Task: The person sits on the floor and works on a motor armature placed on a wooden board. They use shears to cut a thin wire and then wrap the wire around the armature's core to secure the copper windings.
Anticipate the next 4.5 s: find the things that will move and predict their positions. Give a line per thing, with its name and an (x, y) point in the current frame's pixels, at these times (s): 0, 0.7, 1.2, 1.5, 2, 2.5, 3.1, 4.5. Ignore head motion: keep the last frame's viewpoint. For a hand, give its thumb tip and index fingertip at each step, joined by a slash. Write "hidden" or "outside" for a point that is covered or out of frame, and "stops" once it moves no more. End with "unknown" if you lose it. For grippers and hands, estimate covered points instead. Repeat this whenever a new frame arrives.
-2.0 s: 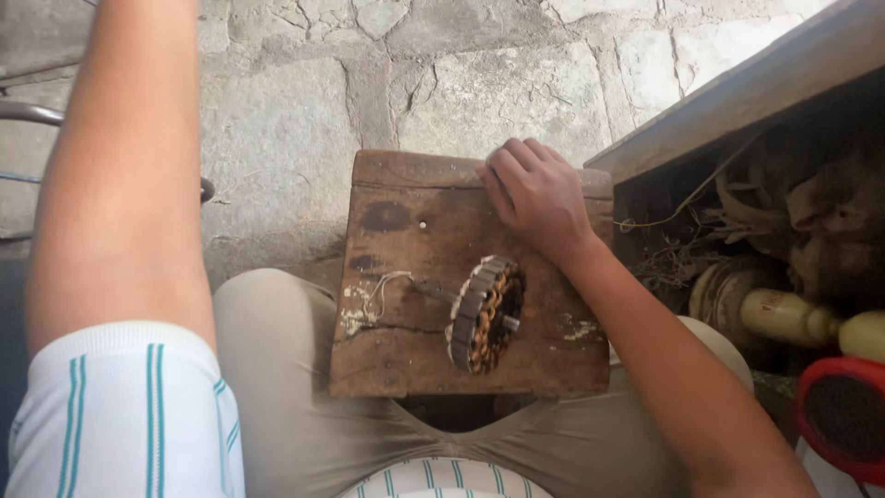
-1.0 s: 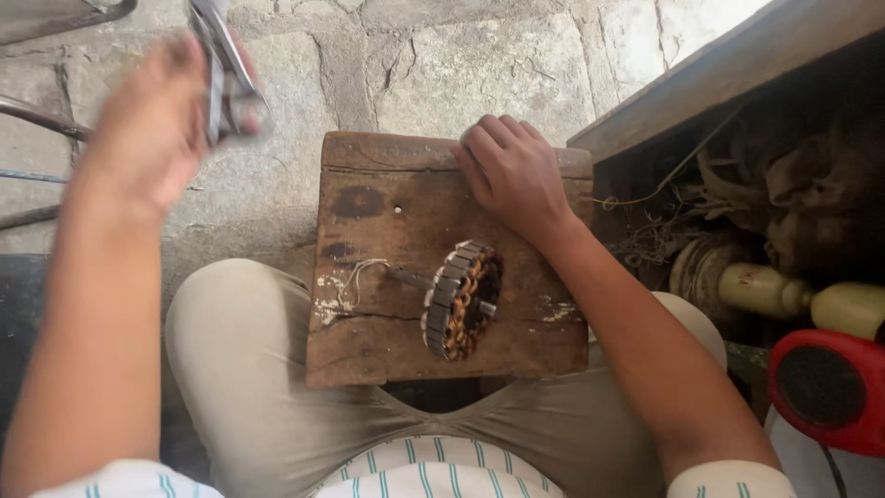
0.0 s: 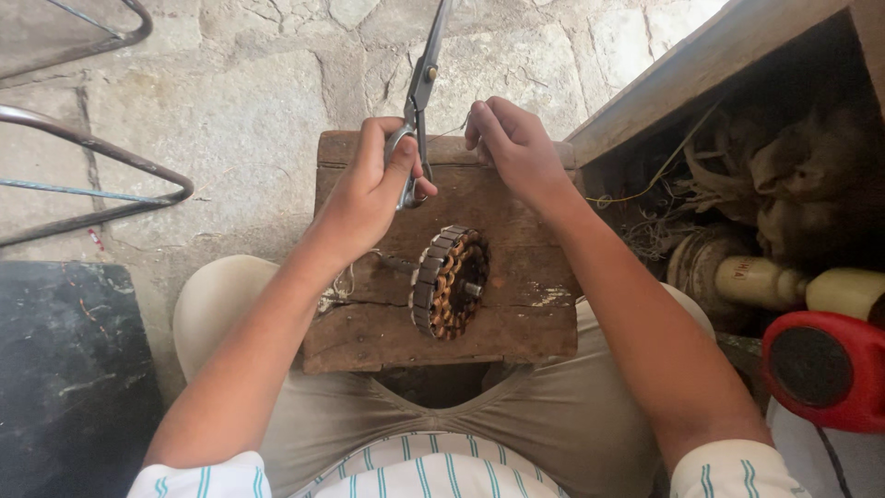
large steel shears: (419, 100) (283, 85) (282, 93) (284, 103) (196, 76) (145, 63) (110, 66) (115, 63)
left hand: (432, 119)/(431, 116) (279, 134)/(256, 107) (275, 151)/(239, 109) (272, 160)/(232, 131) (174, 90)/(159, 95) (117, 72)/(102, 81) (86, 74)/(64, 83) (90, 72)/(67, 79)
right hand: (455, 82)/(452, 123) (354, 31)/(364, 70) (366, 47)/(381, 80) (348, 50)/(368, 78) (321, 38)/(342, 73) (310, 42)/(305, 61) (249, 57)/(274, 94) (291, 23)/(295, 59)

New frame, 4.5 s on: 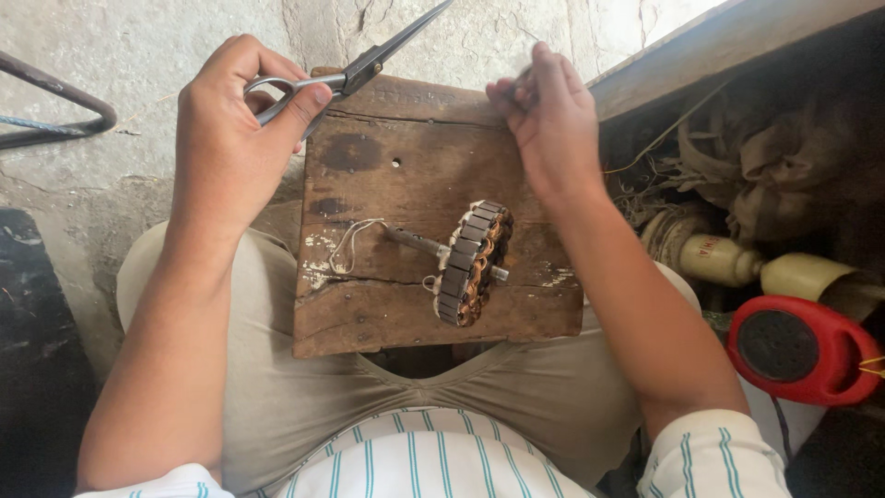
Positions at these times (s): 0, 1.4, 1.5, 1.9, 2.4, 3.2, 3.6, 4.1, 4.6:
large steel shears: (354, 76) (382, 206) (379, 215) (454, 250) (588, 205) (749, 261) (762, 280) (745, 255) (716, 234)
left hand: (326, 85)/(296, 91) (319, 231)/(313, 249) (312, 221)/(313, 262) (364, 282)/(378, 321) (527, 209)/(528, 284) (769, 245)/(681, 321) (778, 265)/(696, 341) (770, 240)/(684, 297) (754, 225)/(668, 260)
right hand: (539, 41)/(533, 80) (618, 88)/(605, 133) (616, 93)/(603, 137) (638, 109)/(622, 147) (653, 110)/(630, 154) (689, 124)/(663, 158) (682, 129)/(663, 162) (684, 132)/(662, 169) (672, 131)/(657, 168)

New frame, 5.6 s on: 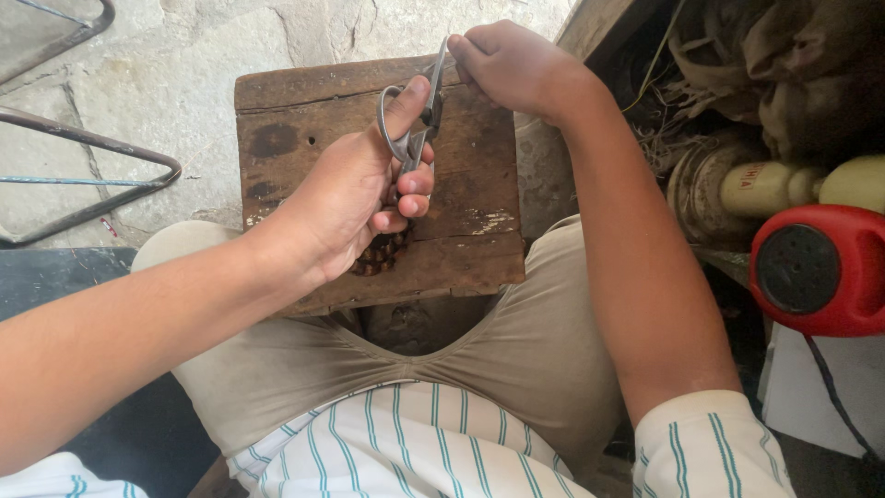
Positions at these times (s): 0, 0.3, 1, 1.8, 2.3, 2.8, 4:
left hand: (416, 83)/(422, 160) (400, 72)/(421, 159) (411, 83)/(426, 161) (395, 56)/(424, 167) (405, 82)/(422, 163) (363, 60)/(414, 178) (388, 90)/(420, 166)
right hand: (443, 34)/(466, 80) (440, 32)/(464, 79) (448, 38)/(471, 81) (439, 40)/(461, 86) (440, 47)/(462, 90) (433, 42)/(456, 87) (434, 56)/(461, 100)

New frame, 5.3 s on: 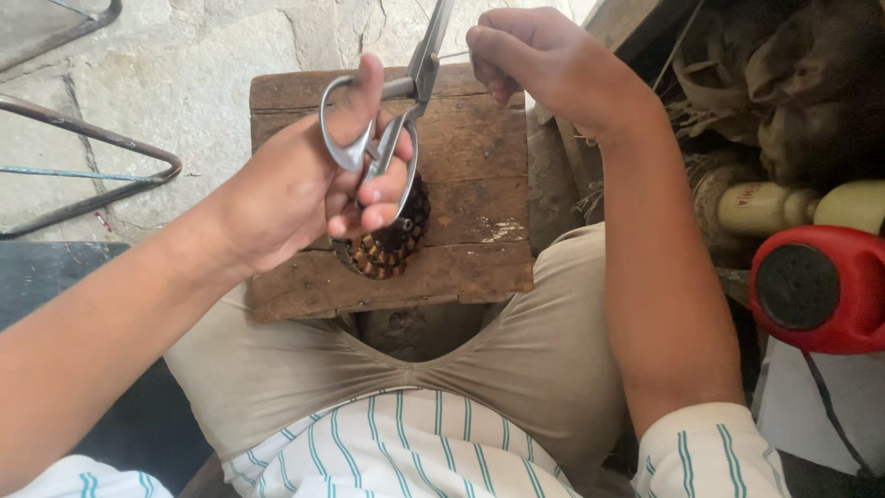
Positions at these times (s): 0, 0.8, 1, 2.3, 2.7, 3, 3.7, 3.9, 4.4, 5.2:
large steel shears: (420, 80) (164, 103) (173, 128) (154, 82) (205, 106) (145, 46) stops
small coil of white string: (458, 54) (384, 66) (393, 87) (375, 108) (383, 119) (376, 135) (335, 142) (324, 136) (321, 117) (311, 129)
left hand: (350, 68)/(401, 166) (145, 129)/(218, 180) (158, 157)/(238, 196) (216, 159)/(216, 178) (236, 196)/(229, 191) (242, 151)/(243, 144) (309, 148)/(315, 120) (292, 140)/(274, 107) (278, 108)/(273, 95) (231, 120)/(275, 94)
right hand: (473, 37)/(483, 77) (400, 69)/(414, 102) (389, 81)/(411, 101) (369, 118)/(389, 126) (387, 115)/(373, 138) (384, 130)/(368, 156) (354, 146)/(348, 186) (353, 146)/(347, 180) (355, 138)/(331, 142) (347, 164)/(315, 141)

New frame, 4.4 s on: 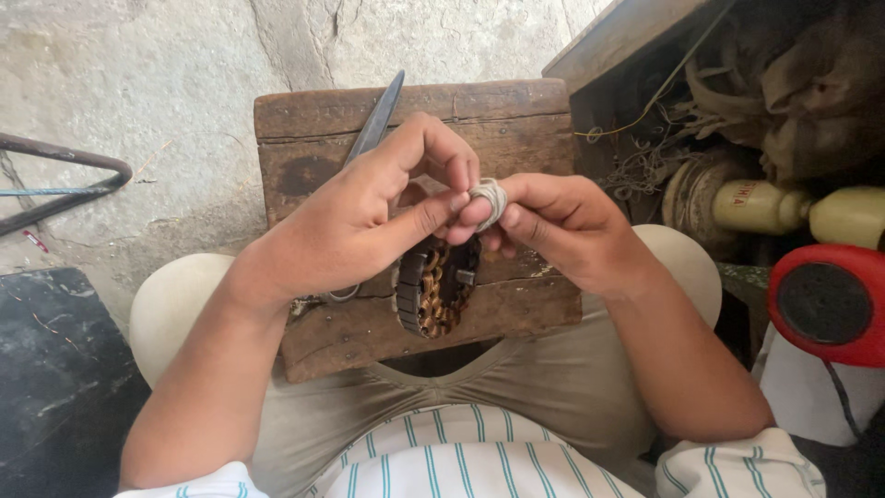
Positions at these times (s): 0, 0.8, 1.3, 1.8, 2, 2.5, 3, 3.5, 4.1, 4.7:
small coil of white string: (488, 201) (486, 219) (478, 247) (473, 249) (469, 252) (462, 204) (456, 182) (451, 179) (399, 126) (308, 76)
left hand: (460, 203)/(456, 190) (444, 240)/(459, 189) (435, 281)/(428, 228) (449, 263)/(451, 235) (450, 251)/(452, 231) (450, 261)/(446, 187) (457, 206)/(451, 162) (458, 198)/(444, 155) (413, 133)/(419, 121) (319, 78)/(318, 73)
right hand: (510, 214)/(477, 215) (493, 239)/(464, 218) (476, 272)/(459, 258) (496, 247)/(472, 262) (489, 241)/(476, 258) (488, 203)/(462, 209) (480, 188)/(452, 181) (469, 195)/(460, 186) (449, 191)/(452, 183) (290, 300)/(274, 262)

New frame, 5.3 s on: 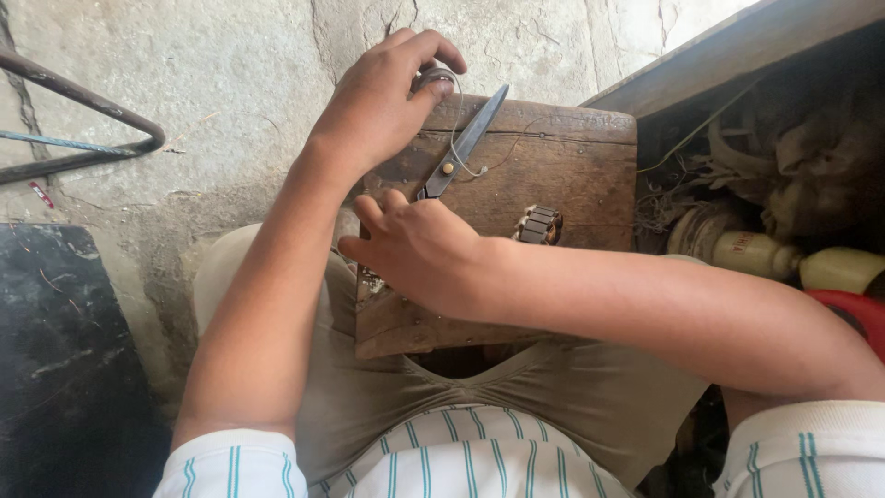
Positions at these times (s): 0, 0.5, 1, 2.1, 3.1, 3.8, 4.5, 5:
large steel shears: (441, 178) (442, 188) (419, 241) (512, 191) (572, 230) (573, 193) (552, 169) (545, 179)
small coil of white string: (438, 79) (438, 81) (439, 83) (435, 100) (440, 146) (434, 193) stops
left hand: (448, 87)/(454, 73) (458, 92)/(451, 73) (458, 82)/(450, 65) (445, 92)/(444, 84) (452, 145)/(441, 143) (445, 159)/(436, 152) (478, 132)/(464, 109) (467, 137)/(458, 105)
right hand: (413, 267)/(360, 234) (395, 261)/(354, 253) (418, 371)/(394, 355) (611, 234)/(582, 183) (623, 267)/(634, 277) (627, 218)/(619, 238) (608, 196)/(595, 217) (608, 220)/(587, 234)

